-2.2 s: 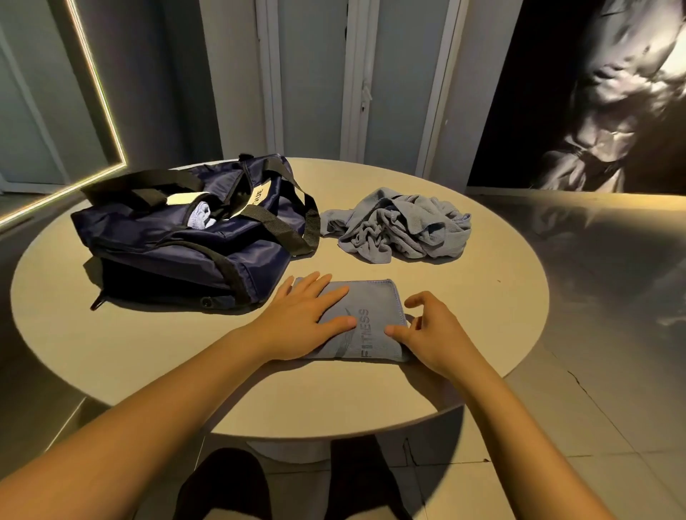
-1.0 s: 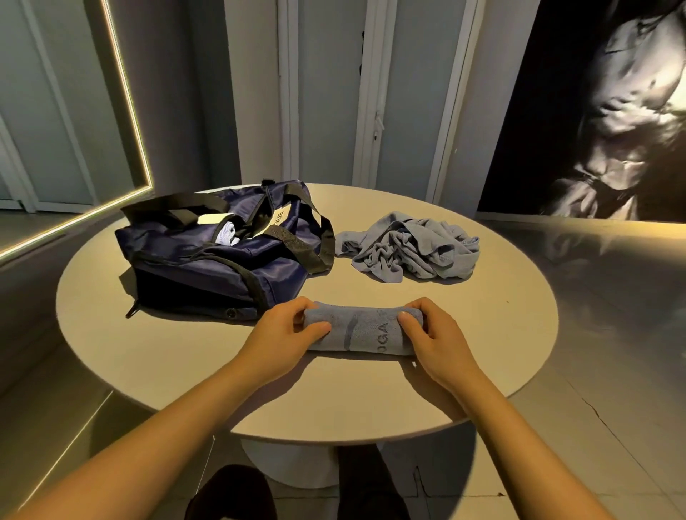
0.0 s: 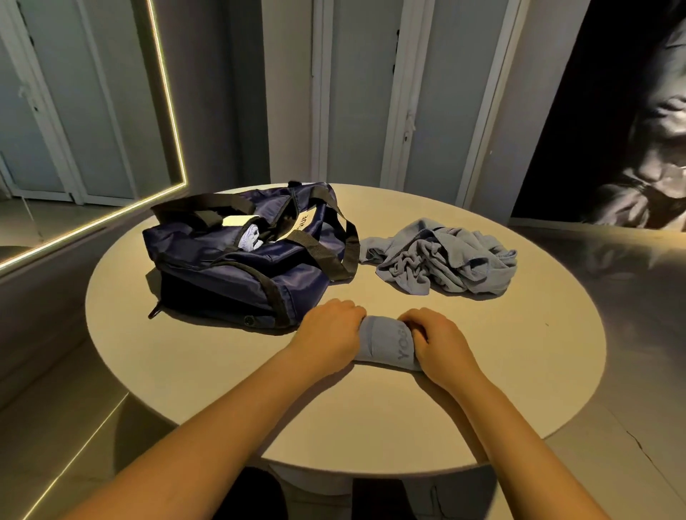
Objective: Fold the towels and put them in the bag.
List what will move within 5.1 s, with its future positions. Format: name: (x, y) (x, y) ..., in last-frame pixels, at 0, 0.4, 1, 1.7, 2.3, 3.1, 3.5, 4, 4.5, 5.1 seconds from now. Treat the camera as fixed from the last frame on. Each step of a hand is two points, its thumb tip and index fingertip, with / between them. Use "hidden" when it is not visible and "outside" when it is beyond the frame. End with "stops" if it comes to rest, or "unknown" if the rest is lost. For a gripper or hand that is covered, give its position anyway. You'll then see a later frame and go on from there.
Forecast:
blue-grey fitness towel: (373, 341) (367, 364) (349, 368) (289, 227) (292, 216) (279, 212) (235, 238) (246, 241) stops
navy duffel bag: (249, 255) (249, 255) (249, 255) (249, 255) (258, 270) (249, 279) (246, 262) (251, 257) (249, 255) (248, 263)
left hand: (356, 324)/(359, 322) (385, 355)/(345, 354) (367, 352)/(364, 347) (282, 187)/(282, 194) (266, 219)/(260, 228) (186, 163)/(180, 190) (178, 147)/(172, 177) (192, 149)/(188, 176) (202, 155)/(196, 179) (229, 189)/(225, 212)
right hand: (413, 329)/(395, 328) (409, 336)/(399, 341) (390, 324)/(392, 303) (297, 210)/(291, 206) (294, 204)/(295, 194) (277, 197)/(271, 195) (235, 228)/(237, 228) (237, 228)/(244, 234) (236, 230)/(247, 230) (252, 232)/(267, 235)

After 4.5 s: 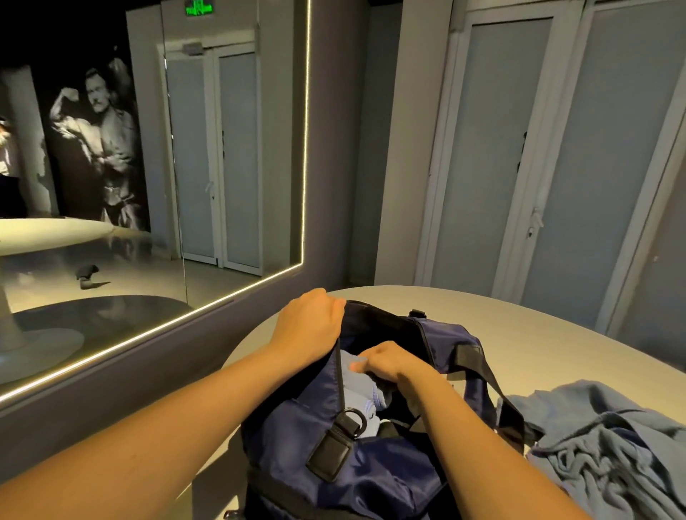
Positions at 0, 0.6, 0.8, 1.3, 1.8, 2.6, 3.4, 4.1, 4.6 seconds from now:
navy duffel bag: (370, 429) (369, 446) (366, 450) (366, 460) (368, 430) (385, 401) (384, 421) stops
blue-grey fitness towel: (606, 456) (606, 456) (606, 456) (606, 456) (606, 456) (640, 467) (678, 432) (620, 388) outside
left hand: (335, 293)/(325, 318) (356, 332)/(347, 358) (369, 373)/(366, 361) (385, 411)/(376, 371) (415, 442)/(364, 371) (434, 412)/(380, 356) (518, 382)/(495, 350) (515, 221)/(518, 216) (467, 455)/(474, 459)
right hand: (352, 367)/(365, 373) (370, 378)/(387, 385) (421, 361)/(423, 372) (436, 490)/(427, 443) (412, 441)/(411, 408) (596, 439)/(599, 416) outside/(671, 310) outside (683, 512)/outside

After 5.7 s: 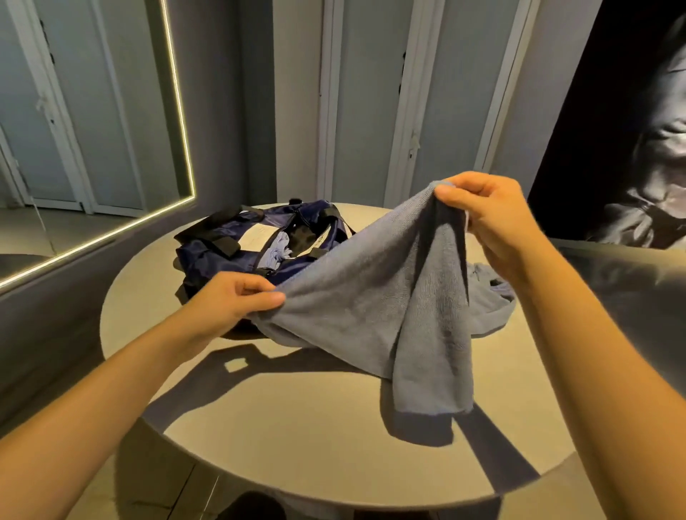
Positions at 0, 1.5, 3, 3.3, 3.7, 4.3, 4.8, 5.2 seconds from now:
blue-grey fitness towel: (386, 295) (336, 338) (363, 329) (352, 327) (351, 310) (355, 297) (361, 302) (364, 306)
left hand: (287, 298)/(287, 307) (295, 220)/(300, 229) (324, 227)/(327, 231) (311, 231)/(316, 235) (305, 220)/(309, 226) (306, 221)/(312, 226) (317, 223)/(324, 224) (319, 226)/(329, 222)
right hand: (436, 190)/(429, 192) (361, 288)/(357, 286) (392, 228)/(396, 230) (350, 231)/(335, 233) (325, 221)/(324, 230) (320, 218)/(313, 225) (323, 225)/(327, 227) (326, 220)/(322, 220)

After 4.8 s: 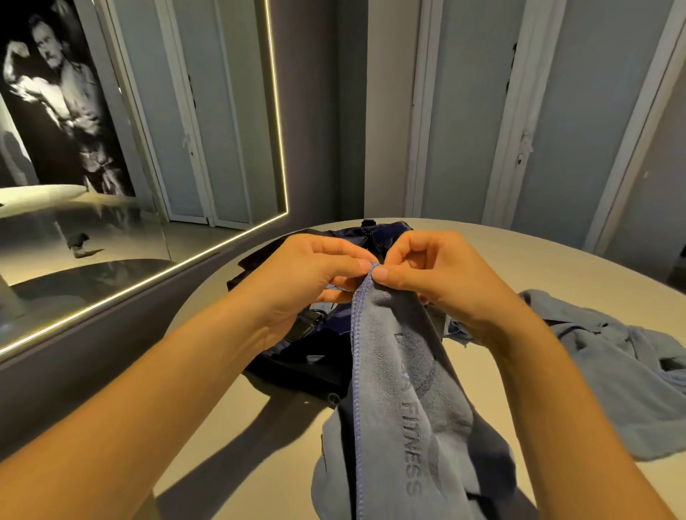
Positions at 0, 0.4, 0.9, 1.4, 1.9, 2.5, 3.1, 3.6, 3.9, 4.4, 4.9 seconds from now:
blue-grey fitness towel: (407, 418) (411, 421) (429, 400) (437, 409) (449, 400) (445, 393) (423, 344) (462, 278) (466, 286) (498, 269) outside
left hand: (367, 264)/(377, 266) (370, 269)/(383, 263) (388, 370)/(389, 369) (371, 417)/(368, 408) (427, 431)/(405, 440) (390, 406)/(379, 417) (312, 308)/(310, 292) (297, 133)/(304, 121) (290, 119)/(301, 106) (341, 141)/(348, 124) outside
right hand: (372, 269)/(380, 271) (379, 262)/(375, 260) (456, 229)/(450, 247) (486, 280)/(483, 289) (492, 289)/(483, 297) (500, 295)/(491, 301) (553, 231)/(545, 239) outside outside outside outside

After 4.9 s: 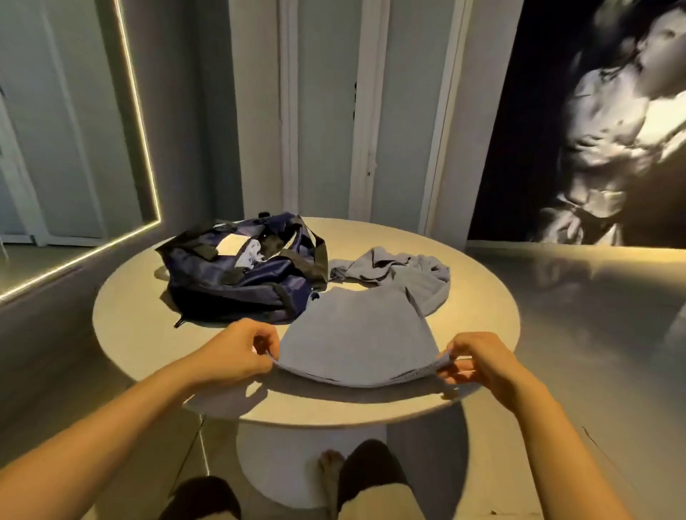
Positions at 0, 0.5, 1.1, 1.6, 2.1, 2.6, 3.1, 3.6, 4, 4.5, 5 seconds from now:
blue-grey fitness towel: (359, 335) (369, 375) (364, 376) (357, 382) (358, 383) (361, 382) (356, 379) (374, 374) (372, 369) (372, 368) (372, 374)
left hand: (264, 366)/(272, 365) (275, 436)/(275, 432) (313, 305)/(311, 309) (318, 301)/(318, 301) (301, 305)/(303, 295) (298, 293)/(295, 296) (337, 327)/(324, 304) (389, 323)/(377, 302) stops
right hand: (449, 352)/(444, 361) (459, 401)/(456, 418) (413, 297)/(408, 301) (369, 321)/(370, 314) (369, 323)/(369, 310) (368, 323)/(368, 310) (368, 323)/(367, 309) (434, 299)/(411, 292) (416, 297)/(407, 301) (422, 291)/(419, 288) (414, 295)/(417, 298)

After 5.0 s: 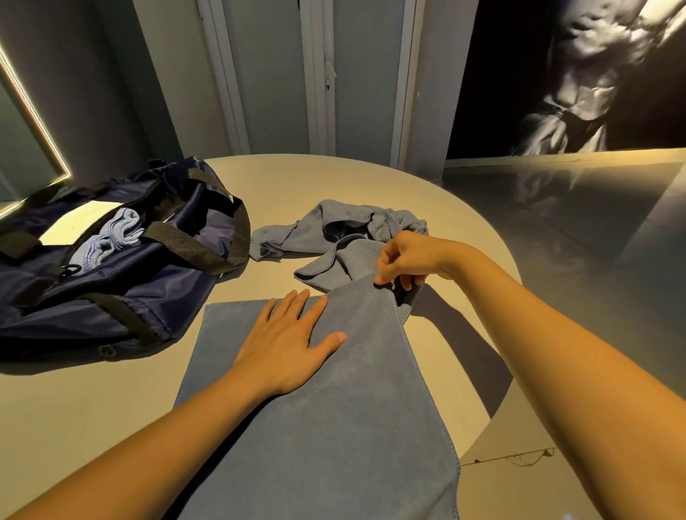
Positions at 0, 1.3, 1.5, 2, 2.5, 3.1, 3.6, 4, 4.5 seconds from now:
blue-grey fitness towel: (322, 405) (303, 346) (299, 342) (291, 400) (294, 417) (294, 406) (279, 428) (246, 447) (220, 458)
left hand: (343, 331)/(326, 291) (183, 238)/(190, 237) (168, 232)/(166, 231) (132, 355)/(138, 358) (153, 498)/(138, 503) (265, 408)/(250, 337) (236, 450)/(200, 368) (131, 435)/(129, 403) (31, 511)/(79, 462)
right hand: (377, 276)/(383, 277) (381, 219)/(374, 217) (391, 209)/(385, 207) (437, 284)/(428, 289) (435, 397)/(435, 394) (334, 368)/(336, 343) (312, 377)/(328, 334) (186, 512)/(210, 455) outside

